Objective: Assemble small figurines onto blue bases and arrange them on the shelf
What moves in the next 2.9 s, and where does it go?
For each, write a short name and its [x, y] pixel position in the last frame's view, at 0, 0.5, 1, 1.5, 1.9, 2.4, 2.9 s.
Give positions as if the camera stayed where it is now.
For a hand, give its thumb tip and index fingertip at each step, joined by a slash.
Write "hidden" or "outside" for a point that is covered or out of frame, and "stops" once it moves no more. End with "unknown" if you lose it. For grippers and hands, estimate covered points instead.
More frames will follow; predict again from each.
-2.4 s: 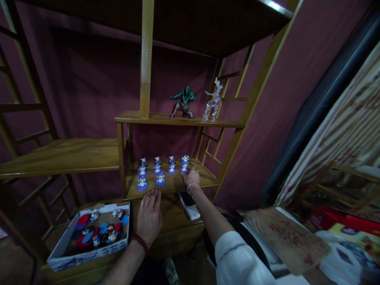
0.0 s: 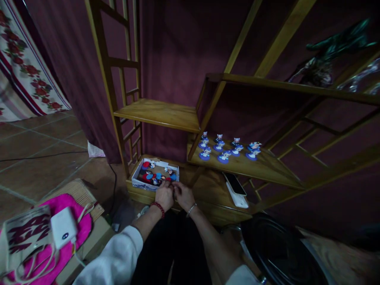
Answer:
left hand: [171, 192]/[174, 188] [158, 182]/[156, 180] [159, 182]/[157, 180] [158, 177]/[156, 176] [160, 172]/[160, 172] [160, 175]/[161, 173] [161, 178]/[164, 175]
right hand: [176, 187]/[171, 185] [172, 186]/[168, 184] [168, 185]/[164, 185] [167, 184]/[164, 183] [167, 182]/[165, 176] [163, 181]/[163, 176] [163, 181]/[164, 177]

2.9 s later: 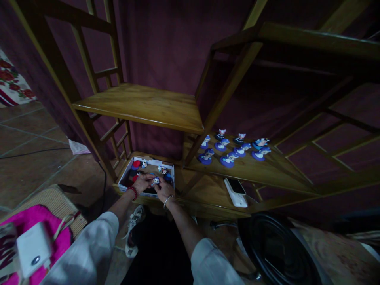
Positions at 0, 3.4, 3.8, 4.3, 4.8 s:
small white and purple figurine: [156, 181] [162, 179] [161, 179] [161, 180] [165, 183]
right hand: [155, 185]/[157, 180] [162, 185]/[163, 180] [161, 185]/[163, 180] [161, 184]/[163, 180] [164, 182]/[163, 176]

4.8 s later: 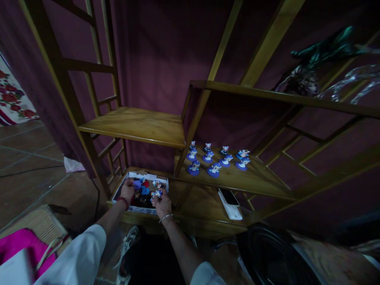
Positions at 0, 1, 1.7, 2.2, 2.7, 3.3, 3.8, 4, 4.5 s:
small white and purple figurine: [157, 194] [157, 194] [156, 195] [157, 197] [159, 201] [151, 212] [154, 216] [155, 220] [155, 223]
round blue base: [137, 184] [140, 196] [145, 201] [150, 204] [153, 211] [147, 218] [149, 219] [152, 221] [151, 225]
left hand: [137, 181]/[136, 180] [139, 192]/[142, 187] [142, 197]/[145, 194] [145, 200]/[149, 201] [149, 207]/[152, 207] [141, 216]/[144, 213] [143, 217]/[148, 213] [144, 218]/[150, 214] [143, 219]/[151, 219]
right hand: [157, 195]/[157, 189] [155, 197]/[156, 190] [154, 198]/[154, 191] [156, 202]/[156, 193] [160, 207]/[159, 197] [152, 218]/[148, 203] [154, 224]/[149, 210] [155, 226]/[149, 213] [155, 231]/[149, 217]

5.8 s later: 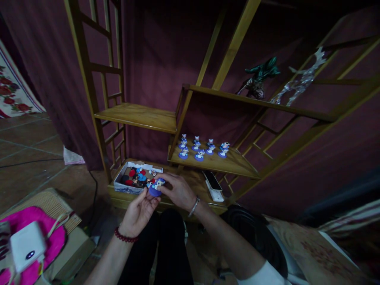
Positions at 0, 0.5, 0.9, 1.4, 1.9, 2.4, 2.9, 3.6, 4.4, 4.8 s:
small white and purple figurine: [158, 184] [159, 184] [159, 185] [158, 187] [160, 188] [160, 187] [162, 187] [172, 189] [167, 186] [169, 185]
round blue base: [154, 191] [156, 192] [155, 193] [156, 195] [157, 195] [157, 194] [159, 194] [166, 195] [164, 192] [165, 192]
left hand: [150, 189]/[154, 188] [152, 192]/[154, 191] [153, 194]/[153, 193] [153, 194]/[153, 193] [156, 197]/[155, 194] [157, 196]/[155, 193] [158, 196]/[159, 192] [165, 197]/[164, 191] [162, 196]/[161, 184] [163, 196]/[161, 186]
right hand: [158, 187]/[153, 180] [160, 188]/[154, 179] [159, 188]/[154, 181] [158, 190]/[152, 184] [159, 191]/[153, 186] [160, 191]/[154, 184] [163, 192]/[158, 185] [170, 193]/[167, 185] [168, 192]/[163, 180] [170, 190]/[166, 178]

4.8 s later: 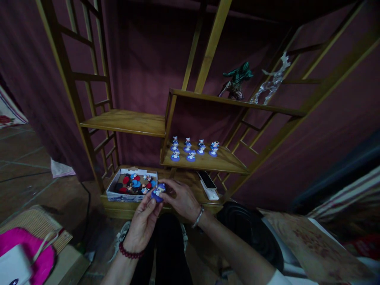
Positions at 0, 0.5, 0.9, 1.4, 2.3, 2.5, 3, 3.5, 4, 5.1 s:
small white and purple figurine: [160, 189] [164, 196] [165, 203] [164, 203] [173, 202] [174, 203] [169, 204] [164, 206] [165, 207] [179, 196]
round blue base: [157, 196] [162, 205] [163, 211] [163, 212] [171, 209] [172, 210] [166, 211] [162, 213] [163, 213] [178, 203]
left hand: [155, 201]/[153, 191] [159, 207]/[159, 202] [161, 213]/[161, 211] [159, 214]/[161, 206] [167, 212]/[167, 202] [169, 215]/[169, 203] [164, 215]/[164, 201] [159, 216]/[161, 210] [162, 217]/[163, 210] [177, 207]/[175, 194]
right hand: [161, 194]/[157, 182] [164, 201]/[159, 191] [165, 207]/[159, 196] [164, 209]/[157, 195] [174, 210]/[168, 195] [174, 209]/[168, 196] [168, 211]/[164, 200] [162, 212]/[157, 203] [164, 212]/[159, 205] [181, 211]/[180, 190]

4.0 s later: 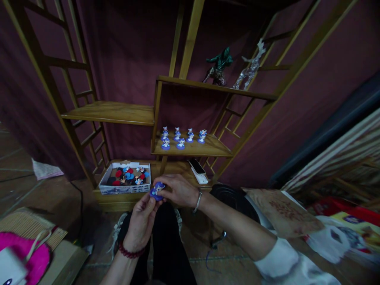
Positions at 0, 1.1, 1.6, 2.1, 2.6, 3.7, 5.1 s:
small white and purple figurine: [158, 188] [171, 178] [182, 176] [194, 170] [203, 158] [199, 143] [196, 143]
round blue base: [156, 194] [170, 184] [181, 181] [193, 174] [201, 162] [199, 147] [196, 146]
left hand: [155, 197]/[156, 192] [169, 187]/[167, 177] [180, 184]/[180, 177] [193, 175]/[191, 170] [202, 165]/[200, 159] [203, 155]/[201, 147] [201, 154]/[200, 146]
right hand: [157, 192]/[152, 187] [173, 190]/[171, 172] [180, 186]/[179, 178] [192, 178]/[192, 173] [200, 165]/[200, 157] [198, 148]/[200, 144] [197, 148]/[198, 144]

